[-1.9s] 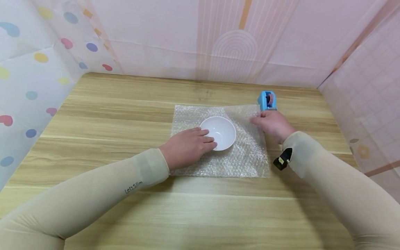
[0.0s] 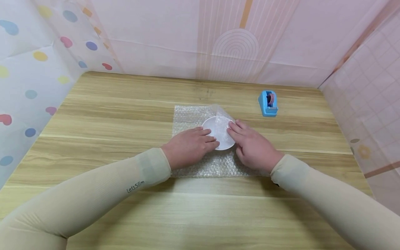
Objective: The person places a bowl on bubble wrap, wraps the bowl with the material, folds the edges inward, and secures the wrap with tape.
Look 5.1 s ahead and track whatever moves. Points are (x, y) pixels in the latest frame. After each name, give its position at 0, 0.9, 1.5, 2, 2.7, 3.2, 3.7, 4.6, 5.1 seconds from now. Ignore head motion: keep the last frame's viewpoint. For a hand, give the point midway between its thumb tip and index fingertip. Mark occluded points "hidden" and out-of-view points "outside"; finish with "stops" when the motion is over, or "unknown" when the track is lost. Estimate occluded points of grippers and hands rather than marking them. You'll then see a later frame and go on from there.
left hand: (203, 146) (201, 135) (174, 113) (171, 114) (173, 113) (174, 113) (175, 113) (171, 107) (176, 112)

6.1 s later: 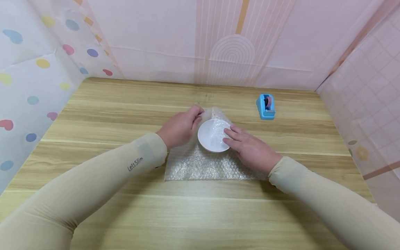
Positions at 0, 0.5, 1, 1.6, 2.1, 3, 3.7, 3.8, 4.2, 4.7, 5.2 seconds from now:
left hand: (194, 118) (200, 124) (205, 131) (209, 141) stops
right hand: (219, 144) (218, 144) (218, 144) (217, 140) (220, 139) (223, 138) (239, 143) (241, 146) (244, 153) (246, 149) (243, 143)

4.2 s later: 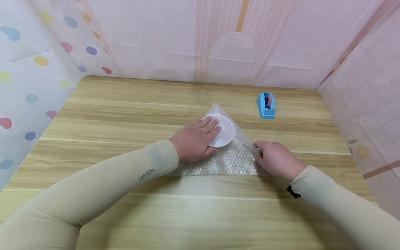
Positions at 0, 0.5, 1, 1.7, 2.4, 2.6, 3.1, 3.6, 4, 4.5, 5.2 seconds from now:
right hand: (245, 152) (246, 148) (244, 142) (241, 135) (231, 128) (231, 127) (224, 125) (222, 125) (219, 135) (218, 143) (217, 140)

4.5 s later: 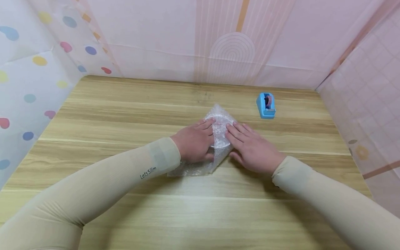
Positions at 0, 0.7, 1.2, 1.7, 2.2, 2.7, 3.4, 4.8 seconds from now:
clear bubble wrap sheet: (215, 140) (211, 142) (211, 142) (210, 141) (210, 140) (209, 139) (205, 135) (203, 134)
left hand: (204, 149) (199, 139) (196, 139) (196, 132) (198, 137) (199, 129) (174, 139) (179, 130)
right hand: (218, 143) (216, 140) (212, 141) (212, 141) (211, 141) (210, 140) (208, 137) (203, 136)

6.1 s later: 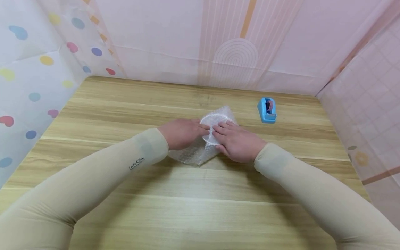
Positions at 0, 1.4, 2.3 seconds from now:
left hand: (193, 133) (172, 149) (192, 127)

